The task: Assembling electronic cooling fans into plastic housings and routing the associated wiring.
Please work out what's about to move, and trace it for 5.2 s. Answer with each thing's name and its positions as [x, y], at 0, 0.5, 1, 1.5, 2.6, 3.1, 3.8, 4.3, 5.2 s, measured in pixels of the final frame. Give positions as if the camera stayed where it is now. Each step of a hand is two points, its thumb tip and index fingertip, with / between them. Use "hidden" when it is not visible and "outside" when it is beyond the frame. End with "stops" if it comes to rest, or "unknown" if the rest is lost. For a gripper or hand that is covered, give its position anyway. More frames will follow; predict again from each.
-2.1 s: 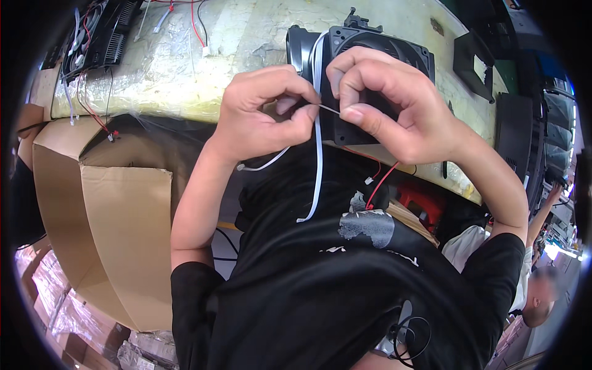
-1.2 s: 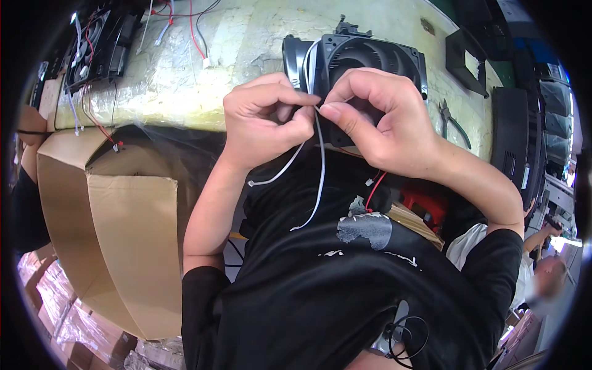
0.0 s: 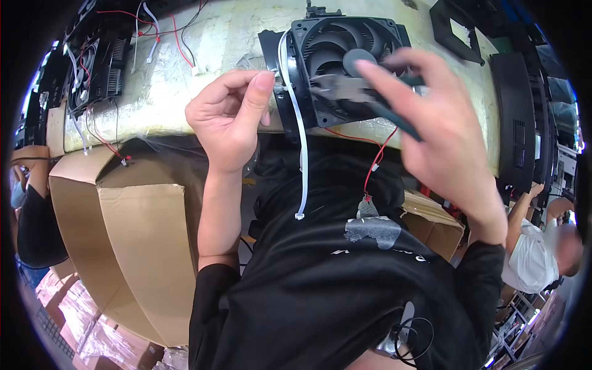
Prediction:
black cooling fan module with heatsink: [342, 72] [342, 72] [342, 72] [342, 72] [357, 64] [499, 217] [440, 150] [405, 120] [444, 60]
green-handled cutters: [370, 94] [333, 86] [449, 97] [446, 101] stops
black plastic housing: hidden hidden hidden [489, 3] hidden outside [375, 30] [358, 20] [435, 2]
left hand: [271, 78]/[271, 74] [279, 71]/[280, 70] [164, 141]/[164, 140] [221, 138]/[211, 133] unknown
right hand: [423, 109]/[382, 61] [398, 97]/[338, 64] [442, 115]/[445, 84] [483, 0]/[492, 3] [357, 96]/[349, 54] [518, 235]/[505, 184] [501, 184]/[465, 132] [449, 156]/[418, 122] [522, 69]/[483, 56]

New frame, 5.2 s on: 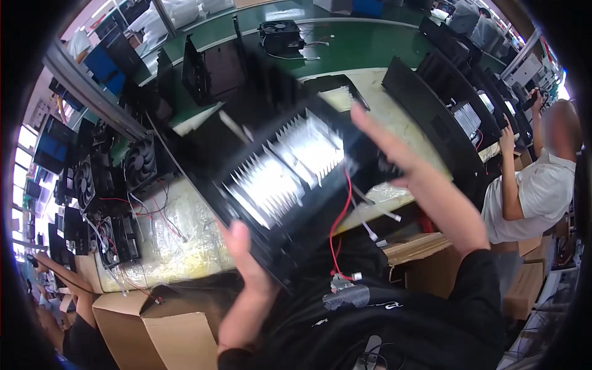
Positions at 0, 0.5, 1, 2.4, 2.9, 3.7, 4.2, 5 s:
black cooling fan module with heatsink: [287, 176] [382, 29] [400, 71] hidden hidden hidden hidden hidden
black plastic housing: [259, 139] [365, 18] [376, 44] hidden hidden hidden hidden hidden
black cooling fan module with heatsink: [280, 37] [280, 37] [280, 37] [251, 124] [212, 248] [164, 231] [155, 233] [155, 233]
black cooling fan module with heatsink: [148, 162] [148, 162] [148, 162] [148, 162] [142, 169] [200, 87] [379, 19] [458, 136]
black plastic housing: [215, 69] [215, 69] [215, 69] [215, 69] [215, 69] [215, 69] [215, 69] [291, 34]
left hand: [236, 214]/[238, 180] [346, 1]/[326, 2] [310, 27]/[277, 33] [225, 148]/[221, 136] [203, 279]/[194, 264] [153, 256]/[151, 257] [233, 35]/[231, 50] [228, 11]/[232, 15]
right hand: [355, 104]/[337, 119] [392, 12]/[389, 17] [411, 41]/[406, 41] unknown

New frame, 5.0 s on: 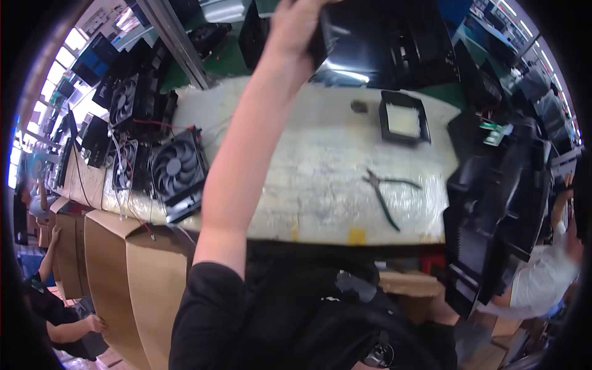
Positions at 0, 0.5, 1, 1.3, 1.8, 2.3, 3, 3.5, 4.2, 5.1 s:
black cooling fan module with heatsink: [495, 208] [350, 278] [345, 250] [339, 244] [338, 233] [343, 226] [342, 228] [323, 207] [427, 37] [401, 40]
black plastic housing: [384, 42] [303, 155] [305, 160] [299, 164] [298, 165] [302, 166] [297, 164] [299, 166] [420, 38] [395, 37]
black plastic housing: hidden hidden hidden hidden hidden hidden hidden [327, 39] [327, 39] [282, 22]
left hand: outside [286, 214]/[257, 185] [254, 198]/[252, 173] [245, 203]/[253, 177] [247, 205]/[259, 181] [256, 191]/[257, 173] [257, 204]/[254, 192] [262, 230]/[280, 208] [407, 30]/[393, 30] [331, 30]/[320, 16]
right hand: [462, 252]/[419, 219] [403, 308]/[372, 285] [377, 270]/[359, 247] [367, 270]/[352, 244] [364, 253]/[352, 227] [365, 253]/[355, 217] [373, 274]/[369, 243] [395, 188]/[370, 172] [460, 44]/[461, 44] [424, 17]/[423, 8]

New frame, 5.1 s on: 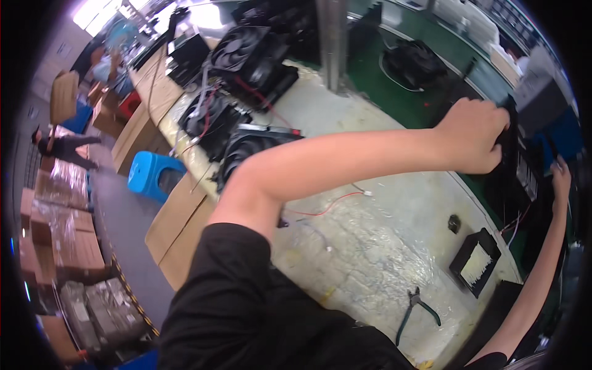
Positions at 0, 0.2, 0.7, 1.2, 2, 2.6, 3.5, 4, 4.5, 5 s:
black cooling fan module with heatsink: [524, 176] hidden hidden hidden [547, 228] stops
black plastic housing: [523, 171] hidden hidden hidden [542, 219] stops
black cooling fan module with heatsink: [250, 57] [250, 57] [260, 48] [303, 11] [475, 361] [425, 360] [376, 318] [377, 299] [380, 291] [379, 280]
black plastic housing: [467, 106] [420, 155] [420, 155] [465, 143] [484, 139] [426, 226] [392, 217] stops
left hand: [497, 153]/[497, 127] [371, 198]/[368, 179] [205, 189]/[199, 183] [151, 128]/[140, 115] [488, 111]/[488, 118] [396, 243]/[398, 184] [333, 248]/[348, 201] [330, 262]/[349, 216] [341, 256]/[345, 203] [323, 279]/[331, 246]
right hand: [552, 164]/[555, 154] [459, 43]/[455, 30] [249, 61]/[236, 39] [292, 43]/outside outside/[455, 366] outside [382, 359]/[375, 312] [376, 335]/[380, 296] [371, 326]/[378, 292] [452, 332]/[445, 315]

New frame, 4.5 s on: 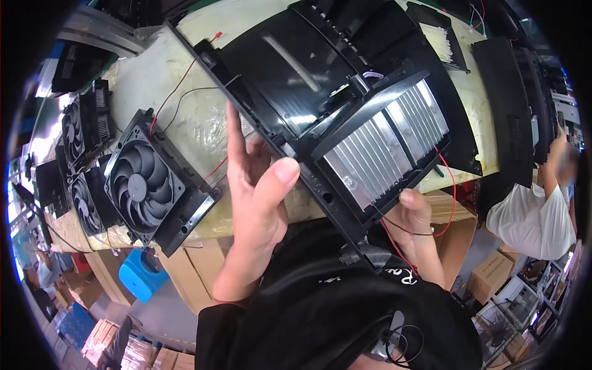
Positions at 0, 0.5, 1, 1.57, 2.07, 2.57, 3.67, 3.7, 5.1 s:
black cooling fan module with heatsink: [375, 148] [375, 149] hidden outside outside outside hidden hidden outside
black plastic housing: [301, 79] [316, 81] outside outside outside outside hidden hidden outside
black cooling fan module with heatsink: outside outside outside outside outside hidden [467, 226] [462, 219] [323, 166]
left hand: [286, 165]/[244, 108] [307, 198]/[283, 157] unknown
right hand: [403, 194]/[374, 150] [486, 131]/[462, 118] unknown

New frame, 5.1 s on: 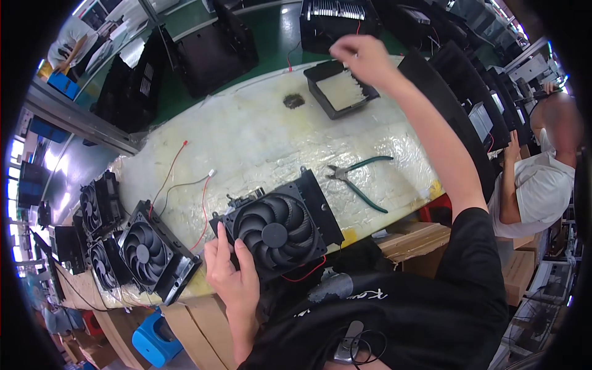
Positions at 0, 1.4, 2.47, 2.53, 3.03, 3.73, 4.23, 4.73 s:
black cooling fan module with heatsink: [276, 229] [273, 232] [259, 245] stops
white zip tie: hidden [260, 238] [230, 226] [231, 227] [230, 237] [233, 242] [245, 252] [245, 258]
left hand: [238, 244]/[220, 222] [243, 252]/[241, 237] [229, 253]/[225, 229] [230, 255]/[224, 233] [229, 259]/[227, 244] [233, 262]/[231, 246] [258, 272]/[251, 255] [249, 267]/[245, 254]
right hand: [338, 47]/[337, 47] [209, 203]/[207, 216] [224, 202]/[217, 190] [223, 205]/[212, 186] [208, 208]/[210, 201] [211, 219]/[216, 213] [239, 245]/[239, 238] [249, 244]/[241, 239]

